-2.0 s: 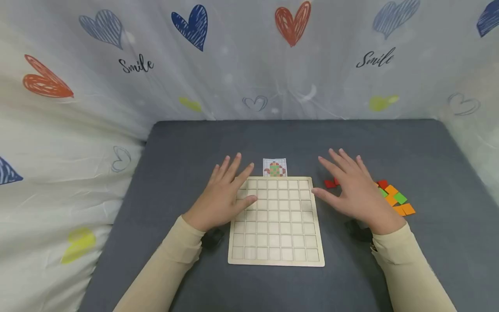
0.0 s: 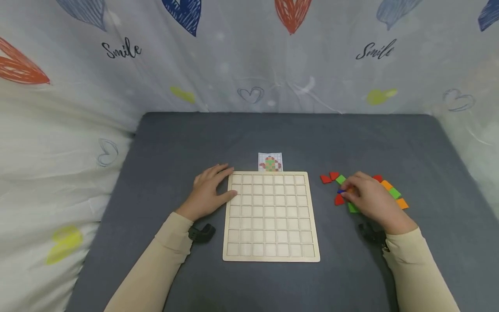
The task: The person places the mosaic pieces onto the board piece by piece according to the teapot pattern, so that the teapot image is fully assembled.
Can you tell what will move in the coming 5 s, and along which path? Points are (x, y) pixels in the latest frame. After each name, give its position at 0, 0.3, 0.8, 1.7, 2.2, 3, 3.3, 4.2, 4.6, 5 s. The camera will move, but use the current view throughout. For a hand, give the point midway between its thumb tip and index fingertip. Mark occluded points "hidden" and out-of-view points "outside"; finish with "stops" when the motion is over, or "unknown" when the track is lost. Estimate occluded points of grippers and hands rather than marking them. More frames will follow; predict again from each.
blue semicircle tile: (341, 192) (339, 186) (314, 175) (270, 175) (266, 179) stops
right hand: (340, 195) (339, 190) (316, 176) (271, 175) (265, 180) (266, 184) (267, 185) (272, 186) (282, 185) (307, 180)

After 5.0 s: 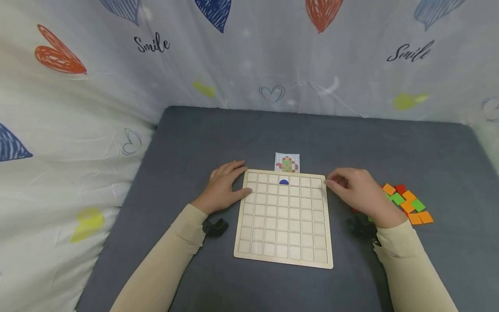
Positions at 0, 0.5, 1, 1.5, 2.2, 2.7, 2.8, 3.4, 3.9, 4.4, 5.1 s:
orange square tile: (368, 195) (368, 194) (367, 194) (364, 194) (339, 187) (308, 184) (301, 186) (286, 188) stops
right hand: (325, 184) (359, 187) (366, 197) (363, 197) (341, 185) (308, 183) (301, 183) (284, 187) (282, 188) (282, 188) (293, 184)

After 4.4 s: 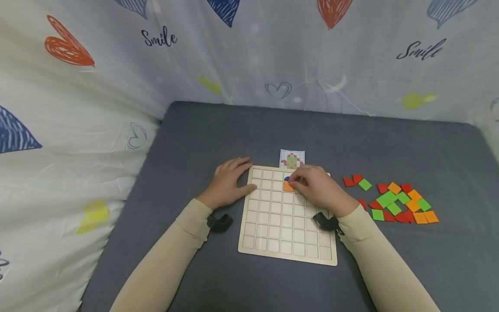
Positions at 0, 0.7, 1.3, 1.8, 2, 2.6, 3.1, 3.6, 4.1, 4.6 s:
red quarter-circle tile: (349, 182) (349, 182) (349, 182) (349, 182) (347, 181) (346, 181) (340, 184) (319, 183) (305, 186) (299, 188)
right hand: (287, 185) (298, 181) (323, 174) (345, 176) (345, 179) (342, 183) (337, 183) (317, 182) (301, 186) (295, 188)

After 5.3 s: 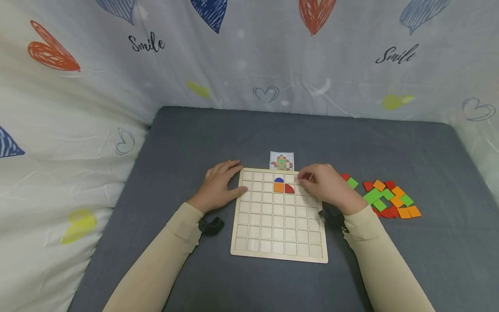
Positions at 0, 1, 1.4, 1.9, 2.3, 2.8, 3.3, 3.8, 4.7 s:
red quarter-circle tile: (345, 177) (343, 177) (344, 178) (333, 172) (315, 170) (288, 175) (268, 182) (268, 187) (268, 188)
right hand: (297, 182) (340, 175) (344, 179) (331, 173) (313, 171) (287, 174) (264, 180) (263, 184) (264, 186)

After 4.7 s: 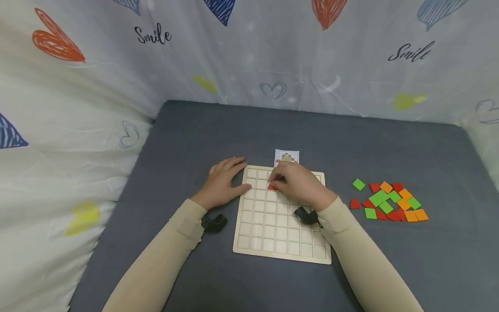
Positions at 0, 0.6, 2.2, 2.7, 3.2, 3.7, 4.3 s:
green square tile: (359, 185) (359, 185) (357, 184) (356, 184) (347, 186) (333, 186) (304, 189)
right hand: (269, 184) (292, 178) (354, 181) (355, 183) (347, 187) (334, 187) (304, 188)

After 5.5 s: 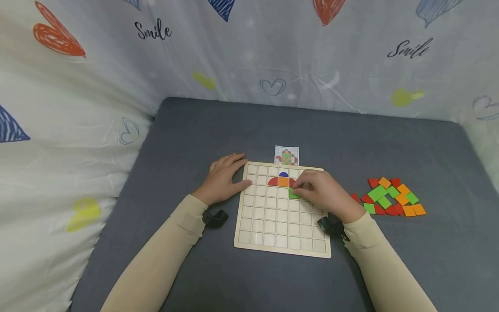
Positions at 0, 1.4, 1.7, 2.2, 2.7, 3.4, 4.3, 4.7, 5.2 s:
green square tile: (370, 209) (370, 209) (370, 209) (369, 209) (363, 209) (347, 192) (298, 185) (286, 188) (283, 191)
right hand: (291, 193) (335, 193) (358, 201) (369, 210) (361, 212) (345, 194) (296, 185) (284, 188) (282, 191)

